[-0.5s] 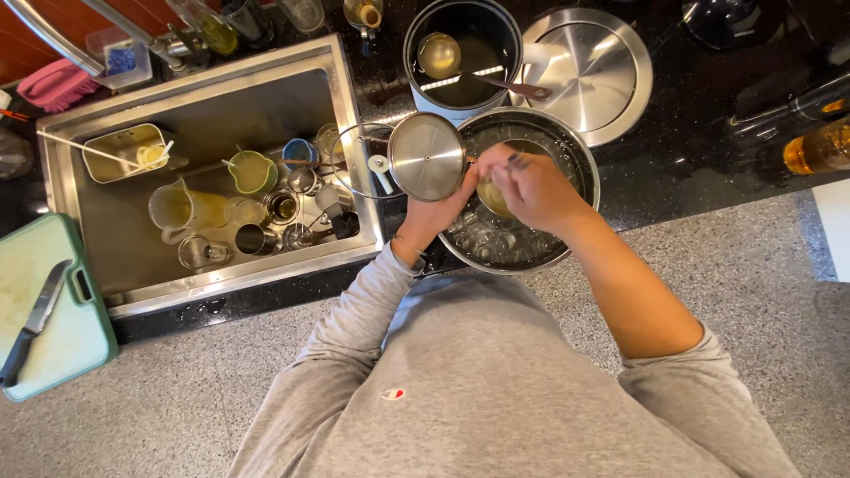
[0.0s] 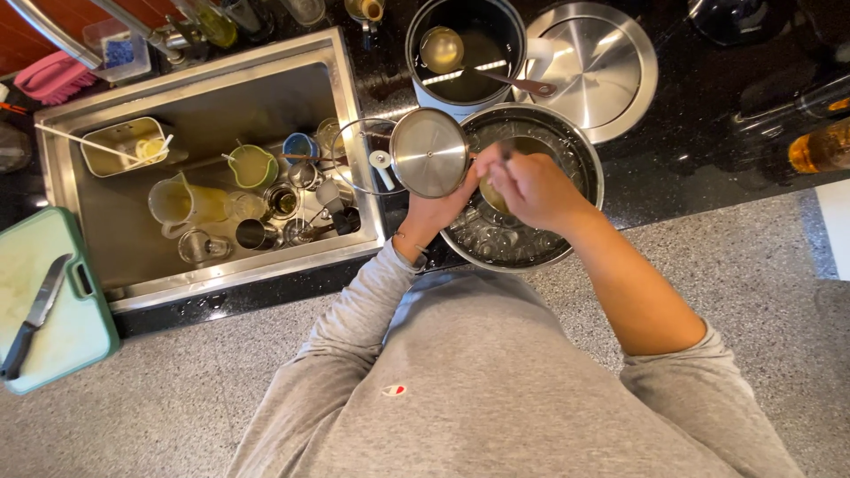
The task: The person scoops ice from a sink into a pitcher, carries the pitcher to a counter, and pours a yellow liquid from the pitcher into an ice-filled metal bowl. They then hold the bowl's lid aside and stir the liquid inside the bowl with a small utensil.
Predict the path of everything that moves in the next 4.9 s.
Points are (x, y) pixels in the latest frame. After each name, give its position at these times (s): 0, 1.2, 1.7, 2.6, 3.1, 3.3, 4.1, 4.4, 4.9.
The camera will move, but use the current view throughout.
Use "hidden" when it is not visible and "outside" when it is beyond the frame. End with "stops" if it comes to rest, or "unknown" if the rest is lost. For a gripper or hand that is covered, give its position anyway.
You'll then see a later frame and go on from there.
small metal stirring utensil: (506, 151) (505, 155) (517, 155) (492, 164) (517, 149) (515, 161) (511, 150) (492, 165) (510, 153)

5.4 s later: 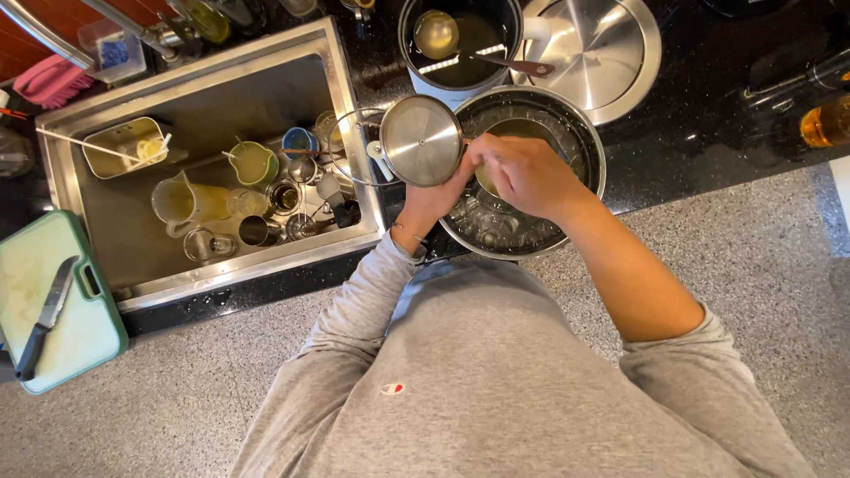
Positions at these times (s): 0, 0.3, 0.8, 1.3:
small metal stirring utensil: (489, 157) (506, 139) (491, 159) (517, 142)

